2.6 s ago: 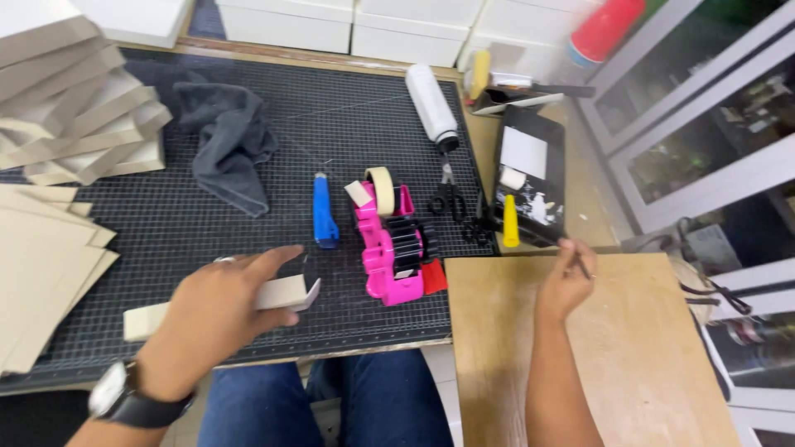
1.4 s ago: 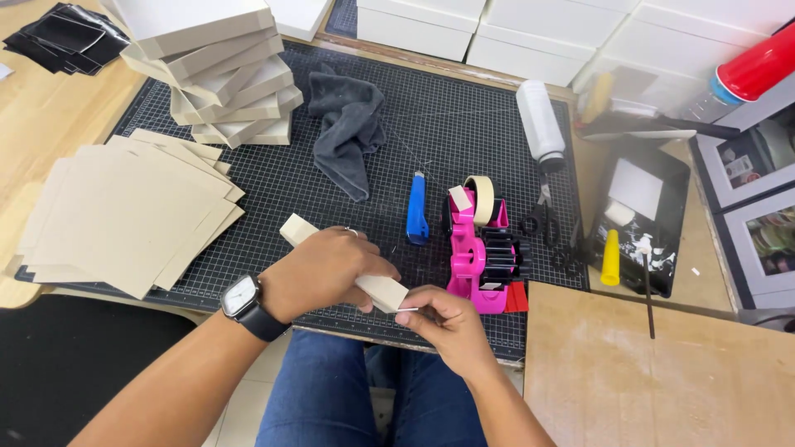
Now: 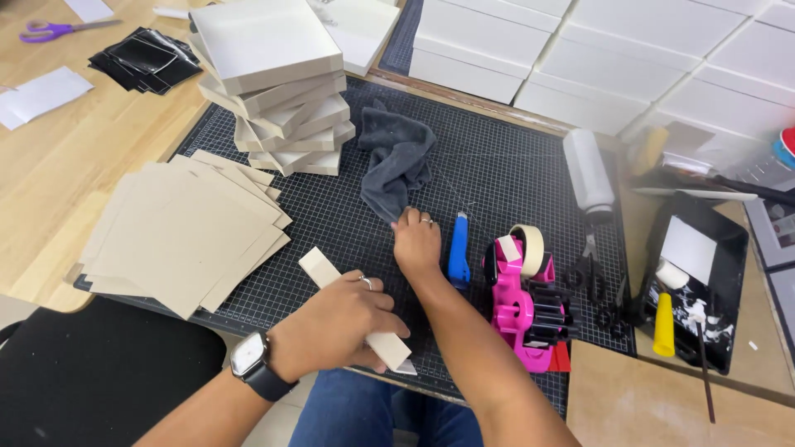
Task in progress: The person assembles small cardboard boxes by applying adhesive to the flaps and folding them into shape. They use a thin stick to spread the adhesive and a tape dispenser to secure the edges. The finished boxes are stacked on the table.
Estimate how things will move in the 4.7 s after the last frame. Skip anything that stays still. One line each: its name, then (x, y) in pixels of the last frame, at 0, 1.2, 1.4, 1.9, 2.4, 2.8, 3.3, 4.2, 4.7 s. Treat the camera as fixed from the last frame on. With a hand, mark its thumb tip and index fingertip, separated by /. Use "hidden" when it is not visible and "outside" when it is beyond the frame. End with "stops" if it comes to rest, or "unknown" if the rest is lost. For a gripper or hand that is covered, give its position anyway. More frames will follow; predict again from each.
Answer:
small beige cardboard box: (355, 310) (361, 300) (374, 295) (405, 292) (385, 287) (379, 289) (387, 284) stops
dark gray cloth: (394, 159) (400, 178) stops
left hand: (384, 379)/(394, 338) (388, 371)/(408, 325) (399, 364)/(420, 319) (427, 371)/(445, 321) (420, 363)/(434, 307) (409, 354)/(419, 308) (413, 355)/(427, 314) (409, 359)/(425, 319) (399, 352)/(422, 316)
right hand: (392, 225)/(407, 213) (435, 302)/(427, 291) (435, 372)/(425, 348) (446, 349)/(436, 340) (423, 346)/(417, 342) (416, 347)/(408, 349) (413, 343)/(400, 343) stops

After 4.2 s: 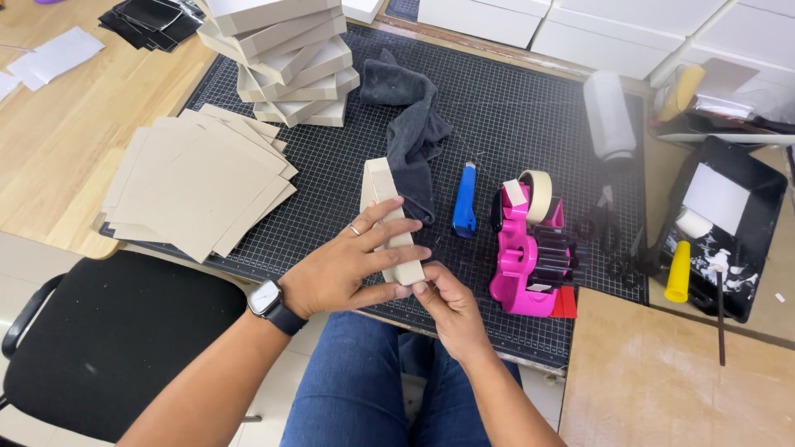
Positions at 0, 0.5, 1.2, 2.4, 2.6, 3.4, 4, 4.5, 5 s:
left hand: (410, 293)/(427, 255) (402, 288)/(425, 254) (405, 288)/(428, 252) (417, 271)/(437, 249) stops
right hand: (415, 281)/(403, 283) (415, 282)/(404, 282) (417, 282)/(406, 283) (419, 281)/(428, 272) (420, 282)/(425, 274) (424, 282)/(431, 271) (611, 244)/(588, 237) (565, 224)/(563, 232) (564, 260)/(574, 261)

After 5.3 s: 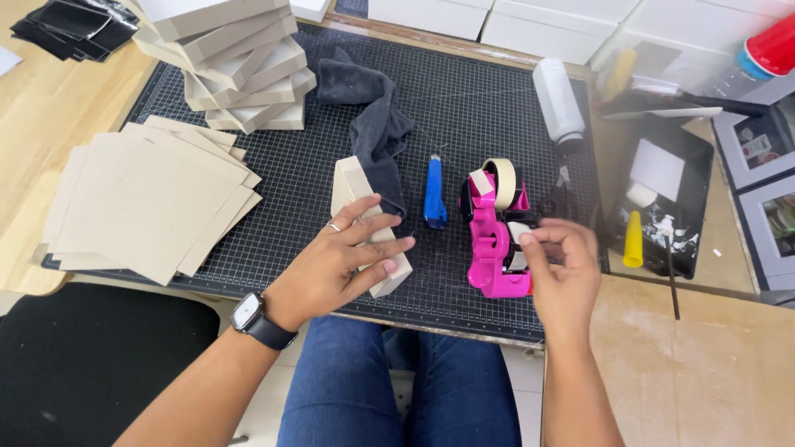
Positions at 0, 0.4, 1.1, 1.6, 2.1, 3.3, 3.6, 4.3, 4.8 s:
small beige cardboard box: (370, 225) (367, 227) (365, 228) (366, 228) (367, 227) (368, 231) (369, 231) (352, 232) (391, 228)
red plastic scraper: (539, 281) (539, 281) (539, 281) (539, 281) (539, 281) (539, 281) (539, 281) (539, 281) (560, 251)
small piece of masking tape: (519, 235) (406, 276) (398, 280) (398, 278) (396, 273) (395, 279) (394, 276) (384, 285) (355, 251)
left hand: (395, 266)/(412, 248) (384, 259)/(410, 244) (392, 269)/(406, 248) (397, 265)/(406, 249) (393, 261)/(404, 250) (402, 264)/(404, 252) (402, 256)/(403, 249) (367, 303)/(381, 279) (385, 271)/(376, 256)
right hand: (526, 236)/(536, 238) (415, 278)/(432, 248) (406, 275)/(425, 255) (403, 279)/(423, 257) (397, 282)/(402, 261) (382, 288)/(395, 286) (389, 286)/(395, 284) (561, 275)/(567, 276) (551, 259)/(566, 256)

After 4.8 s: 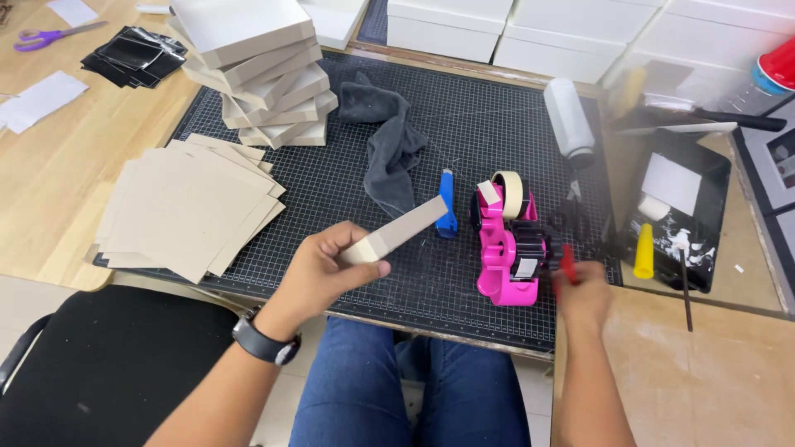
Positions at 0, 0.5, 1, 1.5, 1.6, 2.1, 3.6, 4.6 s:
small beige cardboard box: (393, 232) (438, 253) (443, 259) (443, 258) (441, 261) (439, 256) (394, 249) (395, 258)
thin dark glue brush: (686, 287) (686, 287) (686, 287) (686, 287) (686, 287) (686, 287) (686, 287) (719, 280)
red plastic scraper: (568, 264) (448, 290) (429, 290) (438, 307) (445, 299) (441, 303) (559, 282) (559, 282)
small piece of masking tape: (360, 253) (399, 287) (398, 293) (399, 294) (398, 295) (410, 298) hidden hidden
left hand: (386, 271)/(378, 258) (429, 304)/(412, 294) (431, 312)/(416, 301) (425, 311)/(416, 298) (427, 312)/(417, 298) (440, 319)/(425, 306) (430, 321)/(433, 301) (425, 257)/(426, 232)
right hand: (559, 273)/(575, 270) (476, 283)/(457, 273) (454, 283)/(438, 275) (462, 296)/(445, 291) (466, 293)/(450, 286) (462, 297)/(447, 288) (449, 268)/(455, 240) (719, 292)/(729, 291)

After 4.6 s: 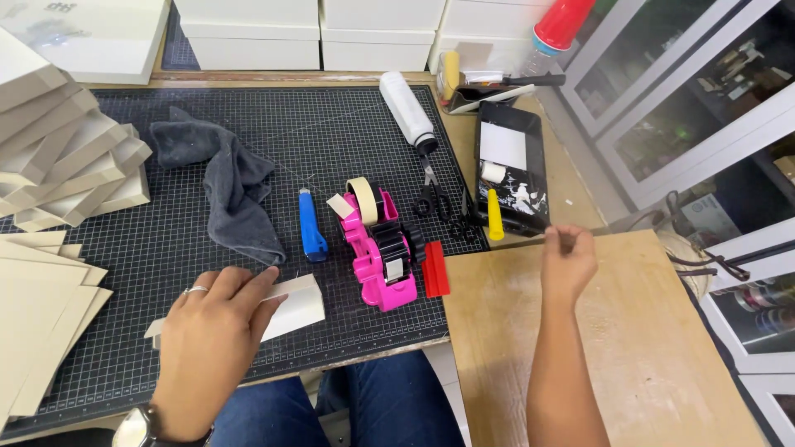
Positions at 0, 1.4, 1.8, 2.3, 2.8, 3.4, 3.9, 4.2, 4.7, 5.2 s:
thin dark glue brush: (547, 223) (400, 314) (398, 311) (403, 307) (410, 305) (411, 307) (561, 237) (539, 235) (524, 252) (524, 252)
left hand: (278, 299)/(272, 272) (285, 285)/(265, 300) (287, 287)/(268, 300) (287, 288)/(269, 300) (287, 287)/(268, 301) (285, 287)/(267, 300) (284, 287)/(262, 302) (284, 288)/(264, 301) (286, 295)/(264, 302) (300, 291)/(295, 285)
right hand: (552, 232)/(558, 228) (436, 311)/(422, 304) (430, 303)/(417, 298) (433, 299)/(420, 294) (444, 297)/(427, 296) (449, 299)/(431, 300) (568, 236)/(558, 234) (539, 250)/(547, 232) (367, 319)/(367, 278) (317, 317)/(311, 291)

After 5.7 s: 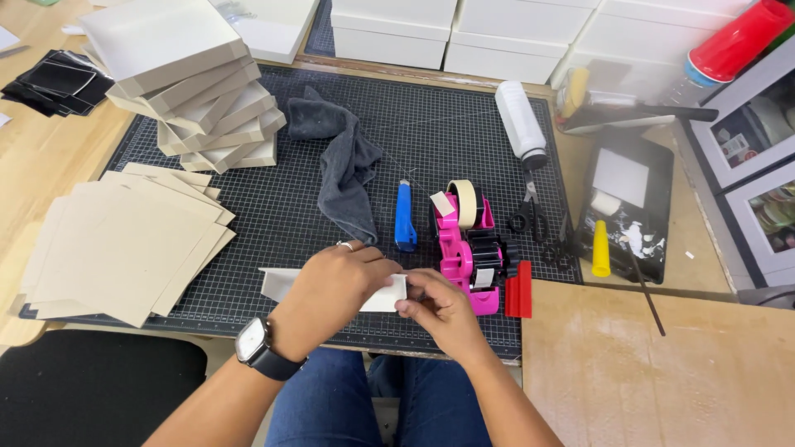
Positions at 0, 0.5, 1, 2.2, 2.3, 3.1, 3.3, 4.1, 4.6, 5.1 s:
small beige cardboard box: (334, 289) (321, 274) stops
small piece of masking tape: (483, 277) (483, 277) (483, 277) (483, 277) (483, 277) (483, 277) (483, 277) (489, 273) (417, 284) (387, 283)
left hand: (400, 285)/(394, 276) (387, 296)/(385, 271) (385, 300)/(386, 270) (385, 293)/(391, 269) (382, 294)/(388, 272) (384, 297)/(386, 277) (386, 297)/(386, 279) (385, 294)/(381, 278) (386, 297)/(384, 279) (385, 299)/(375, 278)
right hand: (397, 304)/(398, 279) (383, 300)/(387, 273) (380, 300)/(389, 275) (381, 298)/(390, 275) (381, 297)/(389, 273) (383, 301)/(391, 273) (385, 296)/(389, 271) (490, 283)/(499, 274) (424, 286)/(426, 246) (394, 280)/(397, 234)

